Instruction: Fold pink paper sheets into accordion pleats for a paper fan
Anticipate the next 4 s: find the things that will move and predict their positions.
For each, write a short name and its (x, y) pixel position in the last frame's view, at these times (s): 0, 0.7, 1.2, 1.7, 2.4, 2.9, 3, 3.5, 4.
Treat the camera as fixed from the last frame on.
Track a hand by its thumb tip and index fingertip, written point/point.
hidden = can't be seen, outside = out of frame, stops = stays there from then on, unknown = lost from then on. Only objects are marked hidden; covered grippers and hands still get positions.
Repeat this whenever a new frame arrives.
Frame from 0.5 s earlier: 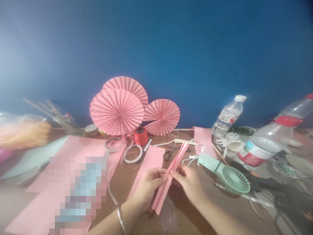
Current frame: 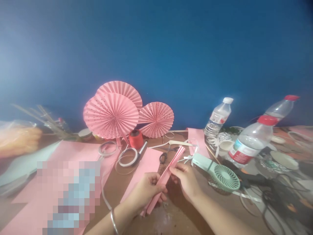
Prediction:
creased pink paper sheet: (166, 177) (169, 174) (166, 190) (160, 181) (161, 178) (163, 180) (163, 180) (161, 182) (159, 186)
left hand: (167, 187)/(165, 188) (166, 183)/(168, 186) (167, 185)/(167, 184) (160, 175)/(159, 170) (160, 176)/(159, 174) (160, 176)/(162, 171) (159, 175)/(162, 170) (156, 172)/(159, 168) (161, 177)/(165, 174)
right hand: (171, 167)/(171, 172) (194, 149)/(193, 154) (175, 159)/(174, 159) (162, 183)/(162, 175) (163, 181)/(161, 177) (167, 177)/(162, 172) (168, 175)/(164, 171) (164, 176)/(163, 174) (159, 184)/(161, 178)

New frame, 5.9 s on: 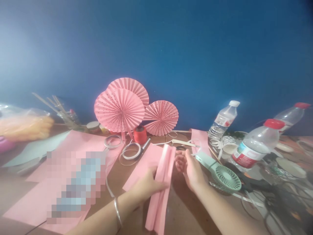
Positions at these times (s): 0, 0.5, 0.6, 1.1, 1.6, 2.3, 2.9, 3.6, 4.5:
creased pink paper sheet: (161, 183) (146, 164) (143, 163) (156, 173) (159, 171) (162, 168) (161, 166) (156, 174) (168, 202)
left hand: (166, 182)/(166, 172) (151, 160)/(147, 158) (147, 158)/(143, 156) (158, 166)/(158, 159) (159, 167)/(162, 161) (157, 163)/(157, 158) (151, 160)/(147, 154) (136, 174)/(140, 169) (161, 176)/(164, 179)
right hand: (183, 152)/(177, 156) (161, 180)/(160, 186) (162, 176)/(159, 184) (168, 175)/(161, 168) (165, 172)/(163, 166) (168, 167)/(170, 163) (173, 162)/(174, 158) (178, 158)/(177, 155) unknown

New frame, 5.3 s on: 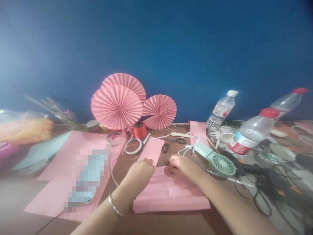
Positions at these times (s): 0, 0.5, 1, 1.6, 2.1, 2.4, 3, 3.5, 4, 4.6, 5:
creased pink paper sheet: (169, 190) (168, 191) (169, 193) (168, 194) (168, 191) (169, 187) (173, 181) (172, 180) (174, 184) (165, 175) (162, 179)
left hand: (149, 172)/(149, 175) (145, 173)/(147, 175) (162, 174)/(162, 173) (163, 172)/(161, 172) (163, 169)/(161, 173) (160, 167)/(157, 172) (155, 159)/(157, 159) (156, 159)/(157, 157) (157, 165)/(161, 164) (151, 157)/(153, 160) (154, 162)/(153, 164)
right hand: (171, 168)/(175, 173) (169, 169)/(168, 172) (168, 171)/(169, 173) (166, 171)/(168, 172) (167, 169)/(166, 169) (170, 166)/(169, 168) (171, 160)/(169, 163) (172, 160)/(170, 163) (171, 164)/(168, 167) (179, 154)/(177, 158) (175, 155)/(175, 160)

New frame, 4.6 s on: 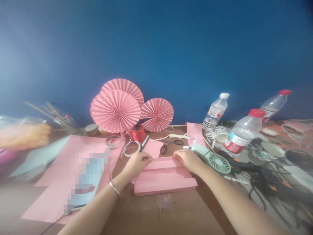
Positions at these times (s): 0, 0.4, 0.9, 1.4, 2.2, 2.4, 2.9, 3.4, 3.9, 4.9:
creased pink paper sheet: (164, 176) (161, 180) (159, 185) (163, 193) (162, 179) (161, 175) (160, 173) (159, 174) (161, 181) (162, 179)
left hand: (150, 159)/(152, 161) (153, 163)/(152, 166) (156, 165)/(160, 167) (161, 170)/(164, 173) (152, 162)/(154, 164) (144, 159)/(145, 162) (140, 158)/(141, 158) (133, 157)/(141, 157) (146, 165)/(148, 168) (153, 167)/(151, 166)
right hand: (177, 155)/(175, 159) (173, 156)/(173, 161) (169, 163)/(171, 165) (168, 169)/(165, 170) (175, 156)/(175, 160) (176, 155)/(175, 159) (176, 152)/(176, 157) (175, 153)/(175, 158) (170, 163)/(169, 162) (167, 167)/(164, 161)

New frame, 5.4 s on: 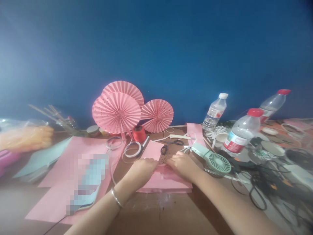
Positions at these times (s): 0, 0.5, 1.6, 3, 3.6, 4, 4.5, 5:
left hand: (152, 167)/(154, 170) (152, 166)/(153, 169) (141, 162)/(137, 168) (145, 169)/(150, 171) (137, 177)/(141, 179) unknown
right hand: (170, 165)/(172, 168) (172, 165)/(174, 167) (175, 159)/(177, 162) (171, 165)/(174, 169) (172, 169)/(173, 174) (172, 171)/(172, 173) (173, 169)/(174, 170) (177, 170)/(177, 167)

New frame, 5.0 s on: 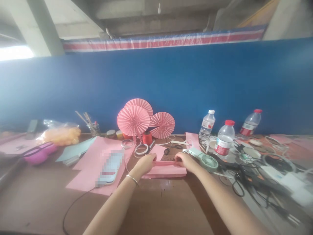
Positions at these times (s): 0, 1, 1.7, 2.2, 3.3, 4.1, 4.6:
creased pink paper sheet: (164, 170) (166, 175) (167, 168) (166, 169) (166, 174) (163, 179) (165, 180)
left hand: (153, 163)/(155, 161) (161, 165)/(163, 166) (153, 164)/(155, 161) (153, 162)/(154, 160) (160, 168)/(161, 168) (157, 164)/(160, 163) (165, 170)/(160, 165)
right hand: (176, 163)/(176, 162) (168, 163)/(167, 166) (181, 157)/(180, 156) (181, 159)/(180, 158) unknown

